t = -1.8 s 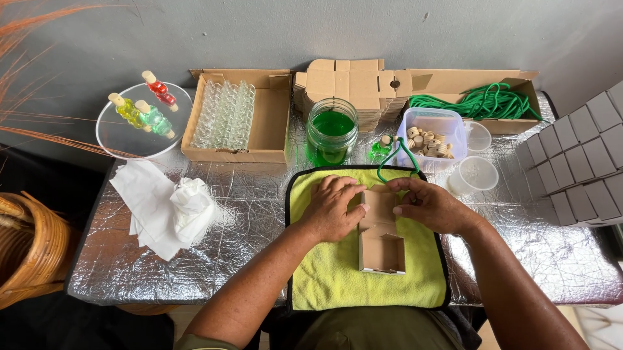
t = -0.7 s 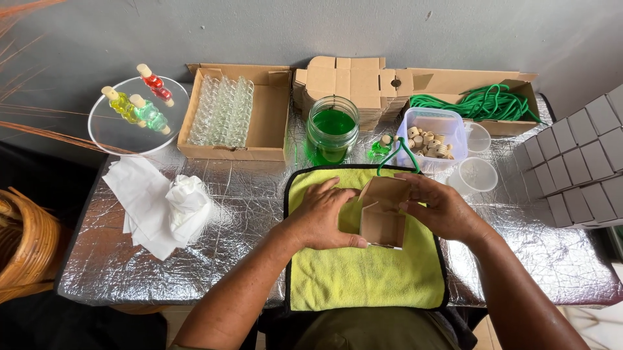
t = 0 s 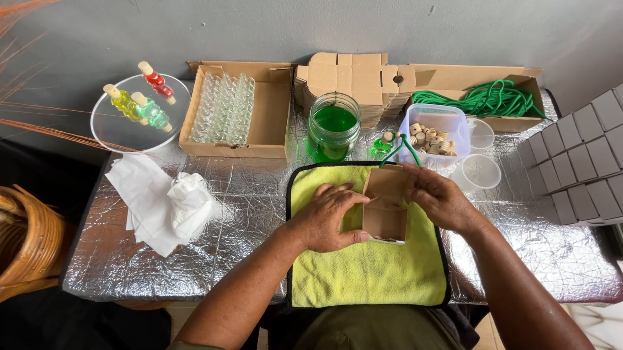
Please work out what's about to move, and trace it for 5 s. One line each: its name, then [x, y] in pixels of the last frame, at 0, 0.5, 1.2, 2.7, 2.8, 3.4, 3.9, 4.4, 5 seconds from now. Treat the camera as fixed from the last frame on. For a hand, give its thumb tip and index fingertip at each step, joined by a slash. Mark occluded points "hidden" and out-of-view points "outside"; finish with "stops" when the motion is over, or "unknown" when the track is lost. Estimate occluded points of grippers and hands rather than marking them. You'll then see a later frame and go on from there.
small folding cardboard box: [386, 211] [386, 212] [388, 217] [378, 213] [377, 213] [371, 206] stops
small green bottle with wooden cap and cord: [383, 146] [383, 146] [383, 146] [383, 146] [383, 146] [390, 136] [426, 203] [423, 210] [418, 207]
left hand: [370, 239]/[366, 201] [371, 240]/[367, 207] [372, 236]/[354, 203] [369, 239]/[363, 199] [368, 238]/[362, 199] [360, 231]/[356, 193] [361, 230]/[352, 189] stops
right hand: [414, 192]/[400, 165] [404, 203]/[400, 166] [410, 202]/[402, 181] [403, 146]/[403, 130] [391, 145]/[390, 127] [398, 141]/[391, 126] [433, 211]/[427, 191] [412, 219]/[429, 190] [409, 216]/[424, 184]

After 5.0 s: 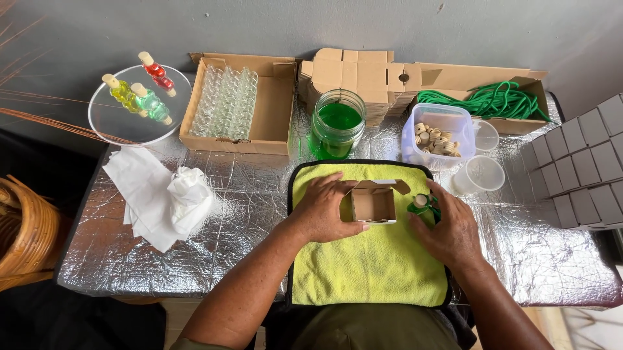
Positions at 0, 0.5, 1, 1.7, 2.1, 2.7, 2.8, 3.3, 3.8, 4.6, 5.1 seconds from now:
small folding cardboard box: [374, 202] [374, 202] [374, 202] [372, 201] [373, 199] [374, 192] stops
small green bottle with wooden cap and cord: [421, 206] [410, 201] [422, 220] [373, 205] [374, 203] [381, 206] [381, 206] [383, 204] [387, 205] [385, 206] [380, 203]
left hand: [363, 228]/[355, 185] [363, 229]/[355, 185] [365, 228]/[356, 185] [364, 228]/[356, 189] [369, 229]/[357, 177] [385, 235]/[377, 209] [387, 241]/[375, 211] [395, 247]/[387, 204] [401, 246]/[388, 204] [394, 243]/[381, 209] [387, 218]/[381, 207]
right hand: [411, 215]/[427, 183] [406, 213]/[410, 184] [426, 235]/[423, 205] [383, 214]/[375, 202] [395, 215]/[388, 208] [410, 212]/[403, 199] [411, 210]/[405, 199] [413, 201]/[410, 193] [406, 216]/[395, 211] [406, 216]/[397, 209] [394, 213]/[386, 205]

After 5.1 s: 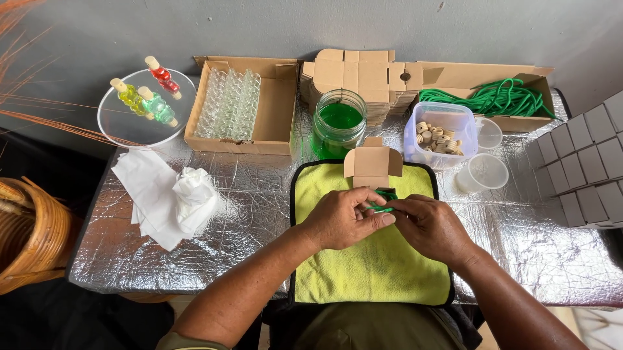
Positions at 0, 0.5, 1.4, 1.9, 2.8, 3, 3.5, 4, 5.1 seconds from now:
left hand: [387, 217]/[382, 206] [371, 209]/[371, 210] [366, 213]/[365, 215] [365, 215]/[357, 219] [363, 237]/[360, 219] [366, 238]/[360, 219] [370, 226]/[362, 186] [365, 225]/[365, 187] [367, 224]/[349, 181]
right hand: [395, 212]/[387, 204] [399, 220]/[391, 203] [391, 222]/[389, 216] [388, 223]/[384, 216] [386, 228]/[383, 214] [386, 228]/[384, 215] [394, 205]/[396, 188] [406, 189]/[413, 172] [408, 180]/[401, 171]

